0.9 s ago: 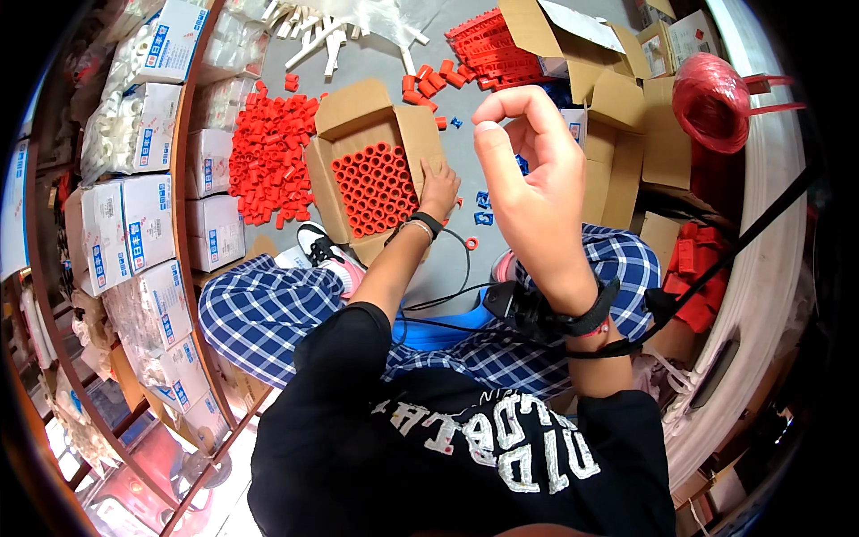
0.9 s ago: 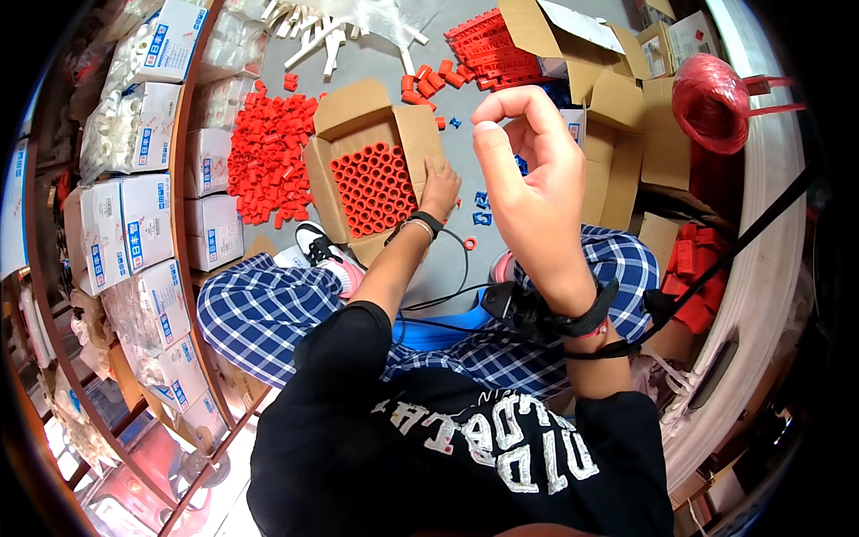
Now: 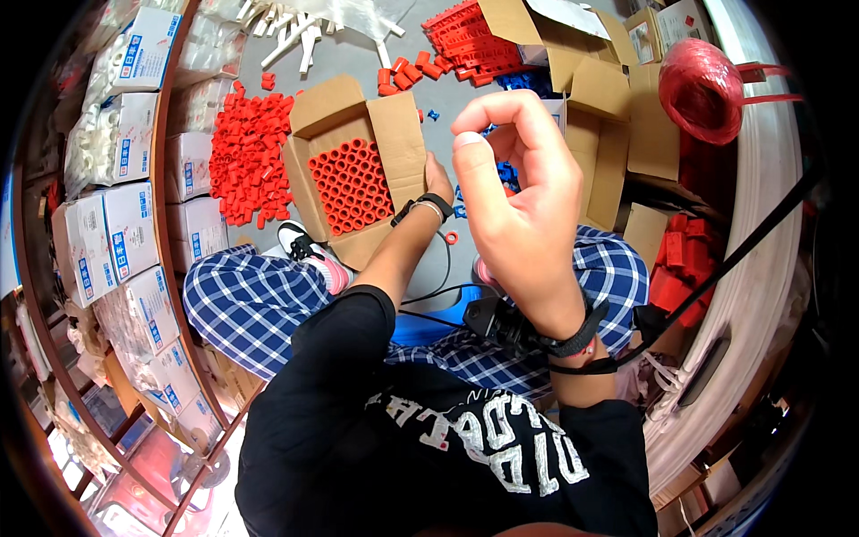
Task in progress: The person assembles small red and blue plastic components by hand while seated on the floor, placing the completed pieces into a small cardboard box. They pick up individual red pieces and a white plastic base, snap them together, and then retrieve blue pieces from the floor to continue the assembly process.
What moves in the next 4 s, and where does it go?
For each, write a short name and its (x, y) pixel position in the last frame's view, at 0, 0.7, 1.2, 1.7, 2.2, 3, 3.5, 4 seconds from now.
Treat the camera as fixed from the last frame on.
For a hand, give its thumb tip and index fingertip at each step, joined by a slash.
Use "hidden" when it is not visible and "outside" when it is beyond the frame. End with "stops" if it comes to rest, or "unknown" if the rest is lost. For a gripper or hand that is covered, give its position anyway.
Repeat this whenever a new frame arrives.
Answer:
red plastic pipe coupling: hidden (459, 150) (443, 112) (362, 199) (349, 187) (319, 163) (409, 141) (356, 124)
left hand: (455, 178)/(456, 166) (464, 153)/(458, 145) (414, 101)/(425, 102) (325, 189)/(362, 179) (330, 181)/(340, 166) (324, 152)/(331, 154) (419, 146)/(412, 132) (366, 127)/(348, 119)
right hand: (464, 138)/(468, 132) (520, 88)/(514, 84) (441, 130)/(450, 107) (369, 216)/(414, 186) (361, 178)/(387, 192) (336, 182)/(363, 164) (409, 172)/(433, 169) (420, 170)/(439, 164)

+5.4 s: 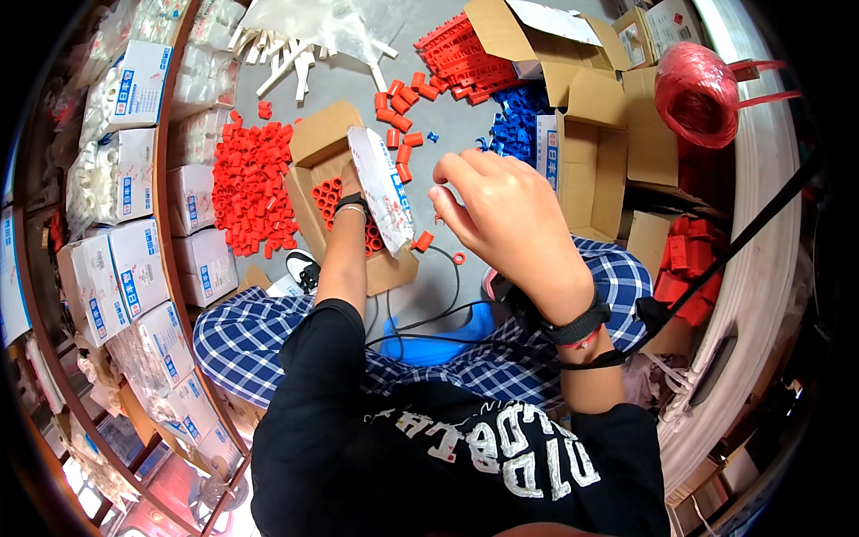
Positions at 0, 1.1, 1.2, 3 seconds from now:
red plastic pipe coupling: (424, 242) hidden hidden (426, 115)
left hand: (372, 165)/(368, 161) (426, 232)/(426, 228) (427, 232)/(426, 228) (432, 154)/(430, 112)
right hand: (442, 192)/(457, 186) (532, 142)/(538, 145) (546, 146)/(552, 149) (444, 159)/(458, 134)

